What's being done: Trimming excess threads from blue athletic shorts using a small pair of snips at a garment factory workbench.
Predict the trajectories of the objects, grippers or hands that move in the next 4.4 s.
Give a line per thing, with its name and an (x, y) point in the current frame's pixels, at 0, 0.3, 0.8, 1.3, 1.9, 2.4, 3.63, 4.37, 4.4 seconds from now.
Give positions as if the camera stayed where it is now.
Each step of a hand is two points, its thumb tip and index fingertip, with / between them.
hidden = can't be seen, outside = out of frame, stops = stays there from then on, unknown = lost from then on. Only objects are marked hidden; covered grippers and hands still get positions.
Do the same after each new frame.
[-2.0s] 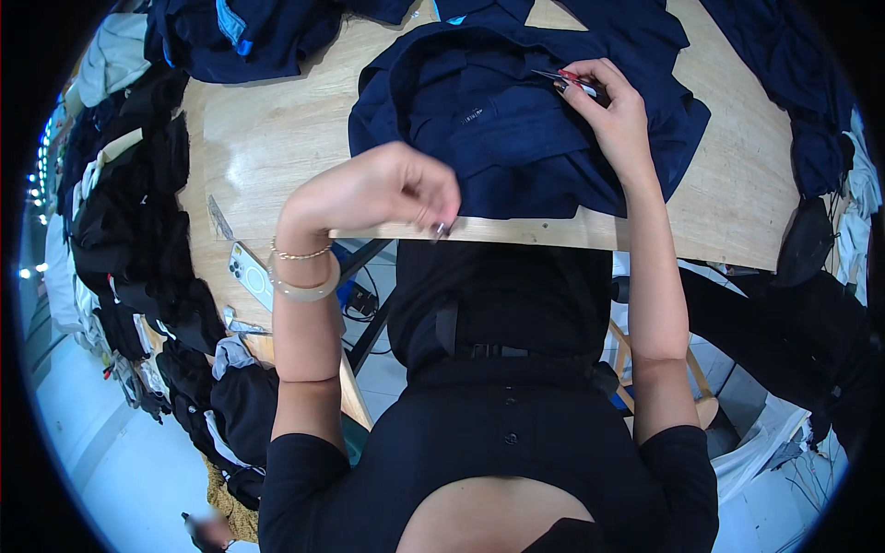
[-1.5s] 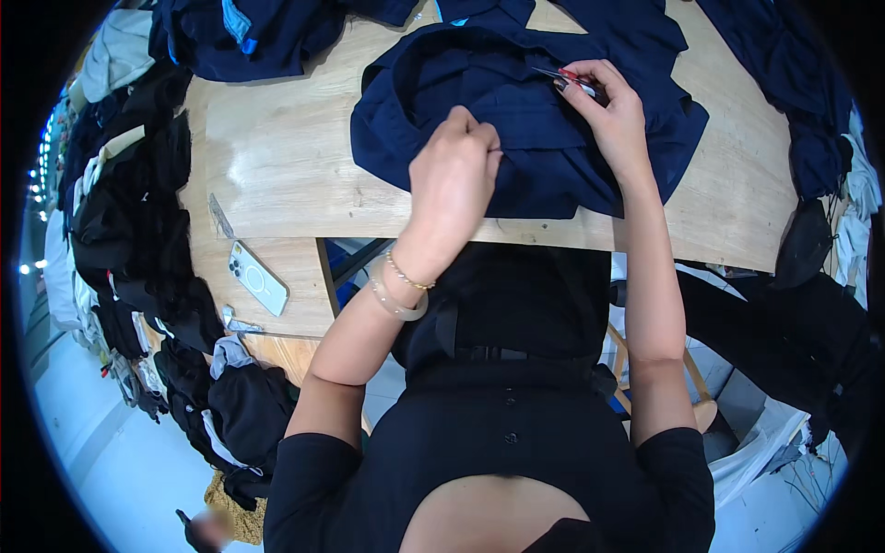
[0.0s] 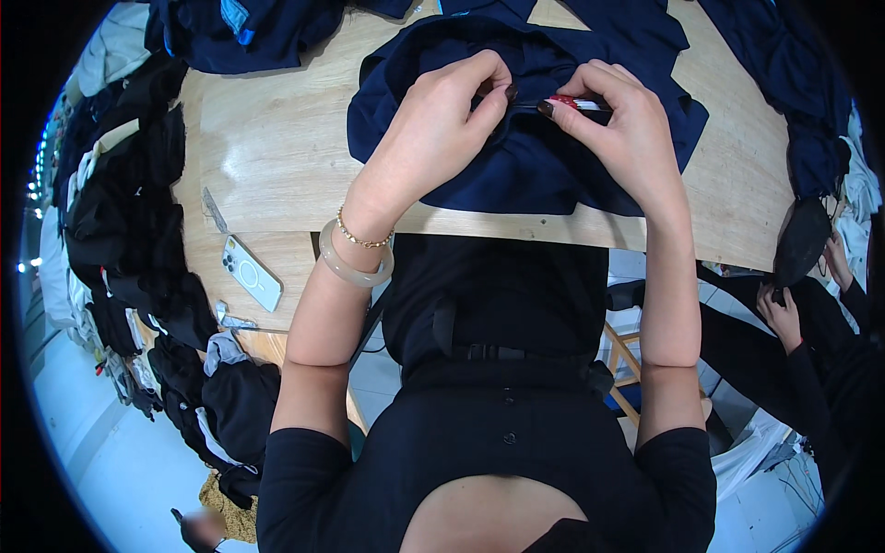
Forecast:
navy blue athletic shorts: (526, 127) (525, 127) (525, 129) (526, 118) (533, 118) (526, 109) (530, 107) (563, 92) (567, 93)
red-handled thread snips: (567, 104) (558, 108) (557, 108) (606, 90) (601, 110) (586, 134) (586, 132) (516, 137) (513, 130)
left hand: (502, 94)/(499, 92) (502, 97)/(496, 96) (503, 99)/(500, 97) (520, 202)/(532, 209) (470, 121)/(479, 122) (474, 130)/(487, 126) (477, 125)/(492, 124) (460, 131)/(467, 135) (449, 127)/(459, 129)
right hand: (556, 110)/(575, 105) (552, 114)/(573, 109) (550, 118)/(570, 111) (601, 98)/(606, 95) (591, 118)/(598, 107) (571, 149)/(597, 118) (575, 149)/(603, 116) (515, 139)/(517, 116) (507, 137)/(509, 113)

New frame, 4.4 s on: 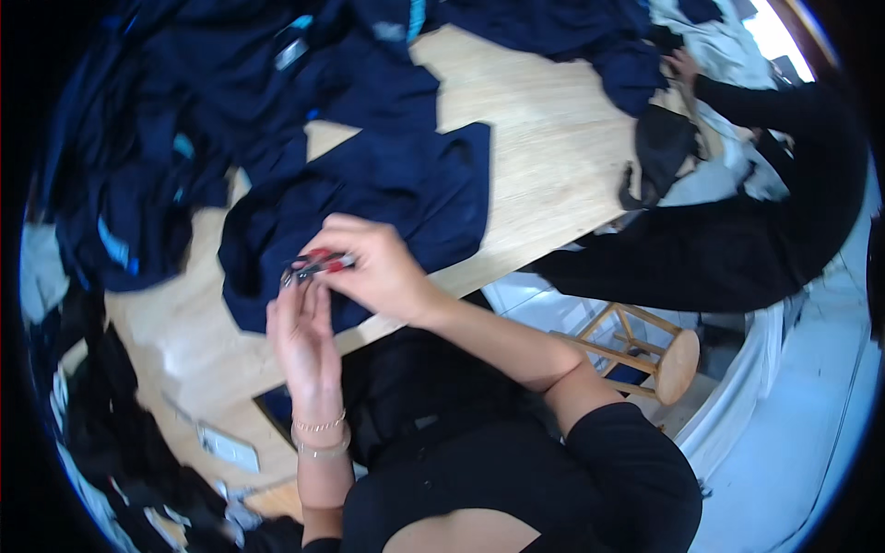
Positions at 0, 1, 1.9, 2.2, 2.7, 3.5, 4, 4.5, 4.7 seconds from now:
navy blue athletic shorts: (359, 200) (359, 205) (327, 239) (324, 241) (321, 236) (327, 240) stops
red-handled thread snips: (324, 263) (340, 292) (415, 202) (388, 212) (368, 231) (440, 202) (465, 80) (422, 86) (438, 141)
left hand: (289, 280)/(297, 277) (292, 269)/(301, 259) (296, 261)/(308, 245) (293, 262)/(306, 245) (297, 259)/(307, 241) (289, 258)/(306, 253) (299, 263)/(311, 247) (313, 262)/(319, 240) (336, 264)/(329, 248)
right hand: (323, 269)/(313, 253) (335, 265)/(335, 260) (360, 208)/(365, 207) (378, 229)/(388, 205) (368, 244)/(373, 218) (375, 211)/(367, 227) (407, 96)/(383, 91) (407, 97)/(391, 77) (416, 143)/(387, 132)

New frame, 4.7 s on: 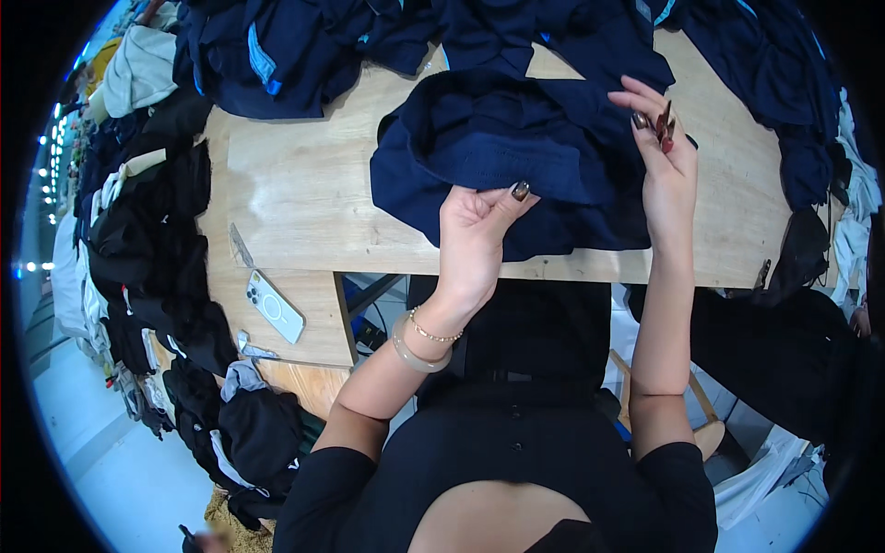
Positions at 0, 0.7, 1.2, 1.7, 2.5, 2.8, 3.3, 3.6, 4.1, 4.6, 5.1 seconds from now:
navy blue athletic shorts: (523, 159) (526, 166) (521, 158) (524, 158) (503, 148) (529, 165) (545, 170) (550, 167) (529, 169) (530, 162) (542, 164)
red-handled thread snips: (665, 131) (658, 168) (709, 165) (689, 150) (549, 178) (723, 204) (677, 146) (684, 125) (671, 111) (610, 88) (613, 89)
left hand: (520, 187)/(517, 168) (417, 168)/(407, 177) (340, 143)/(353, 125) (365, 138)/(385, 115) (409, 150)/(412, 143) (357, 173)/(367, 161) (414, 203)/(460, 167) (433, 173)/(444, 145) (374, 111)/(371, 106) (470, 135)/(466, 128) (539, 157)/(531, 146)
right hand: (644, 120)/(623, 95) (629, 159)/(646, 150) (686, 159)/(686, 151) (675, 150)/(669, 140) (516, 165)/(511, 159) (695, 179)/(686, 177) (655, 143)/(647, 143) (668, 125)/(655, 120) (654, 119)/(642, 104) (594, 98)/(571, 92) (594, 95)/(572, 91)

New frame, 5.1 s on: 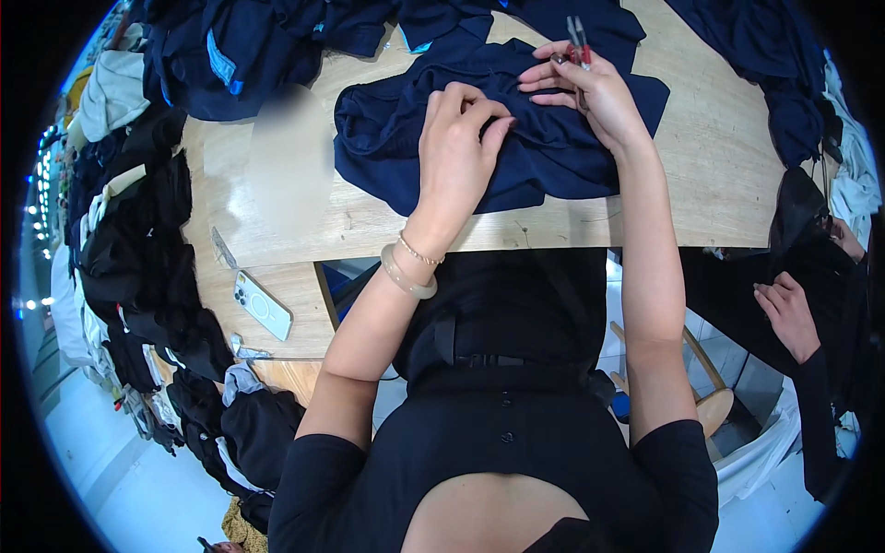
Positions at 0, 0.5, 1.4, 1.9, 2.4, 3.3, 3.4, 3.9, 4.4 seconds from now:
navy blue athletic shorts: (512, 131) (508, 126) (503, 127) (502, 122) (515, 124) (521, 123) (518, 123) (504, 105) (508, 111)
red-handled thread snips: (581, 48) (614, 124) (545, 162) (534, 156) (662, 131) (621, 107) (626, 117) (612, 128) (636, 118)
left hand: (507, 124)/(497, 113) (498, 126)/(491, 119) (473, 106)/(482, 105) unknown
right hand: (560, 57)/(537, 55) (618, 114)/(589, 125) (549, 173)/(546, 167) (532, 164)/(541, 160) (654, 129)/(642, 111) (591, 101)/(601, 124) (601, 104)/(606, 119) (596, 120)/(593, 115) (630, 106)/(611, 114)

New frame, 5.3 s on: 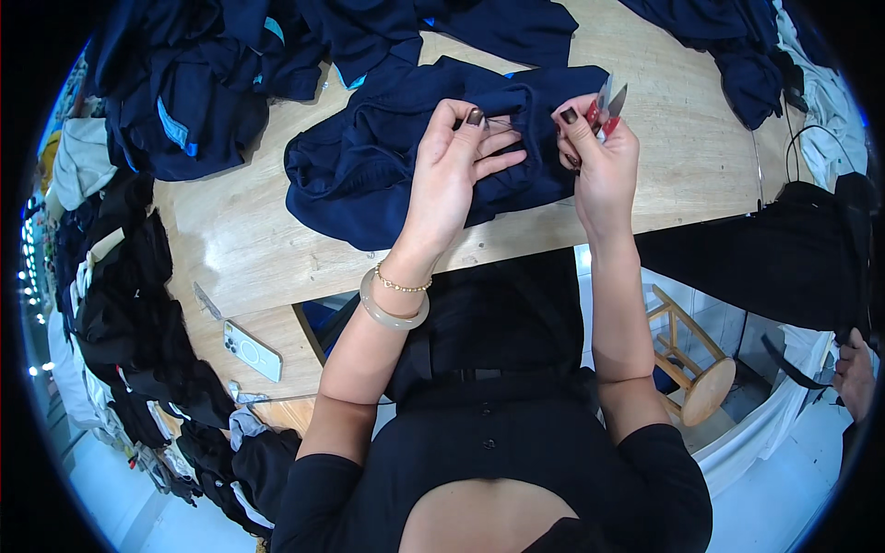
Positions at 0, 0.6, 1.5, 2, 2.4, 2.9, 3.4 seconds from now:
red-handled thread snips: (604, 116) (564, 122) (521, 132) (532, 126) (566, 184) (593, 130) (529, 92)
left hand: (475, 114)/(486, 120) (516, 136)/(494, 90) (456, 108)/(461, 90) (475, 112)/(475, 93) (478, 111)/(471, 96) (481, 138)/(490, 116) (441, 126)/(447, 127)
right hand: (561, 109)/(556, 113) (519, 147)/(535, 103) (499, 137)/(489, 103) (501, 126)/(507, 122) (520, 175)/(531, 177) (541, 136)/(545, 133) (531, 116)/(524, 92)

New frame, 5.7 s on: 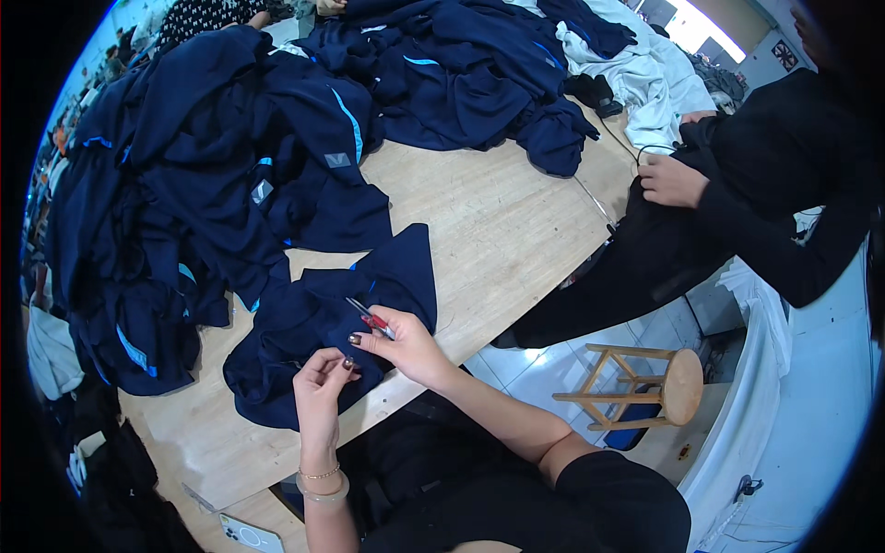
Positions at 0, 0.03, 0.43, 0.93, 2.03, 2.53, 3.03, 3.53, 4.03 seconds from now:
navy blue athletic shorts: (329, 321) (329, 321) (329, 321) (317, 327) (317, 333) (324, 332) stops
red-handled thread snips: (372, 319) (372, 318) (407, 302) (386, 328) (393, 305) (409, 304) (417, 325) (410, 349) (405, 341)
left hand: (341, 358)/(348, 356) (347, 360)/(351, 356) (350, 345)/(349, 336) (347, 338)/(348, 329) (359, 330)/(362, 324) (373, 340)/(374, 339) (382, 356)/(379, 354) stops
right hand: (351, 340)/(364, 340) (353, 338)/(366, 339) (391, 304)/(392, 306) (372, 326)/(360, 312) (367, 342)/(375, 305) (393, 331)/(388, 306) (426, 309)/(404, 331) (412, 339)/(406, 363) (406, 332)/(400, 355)

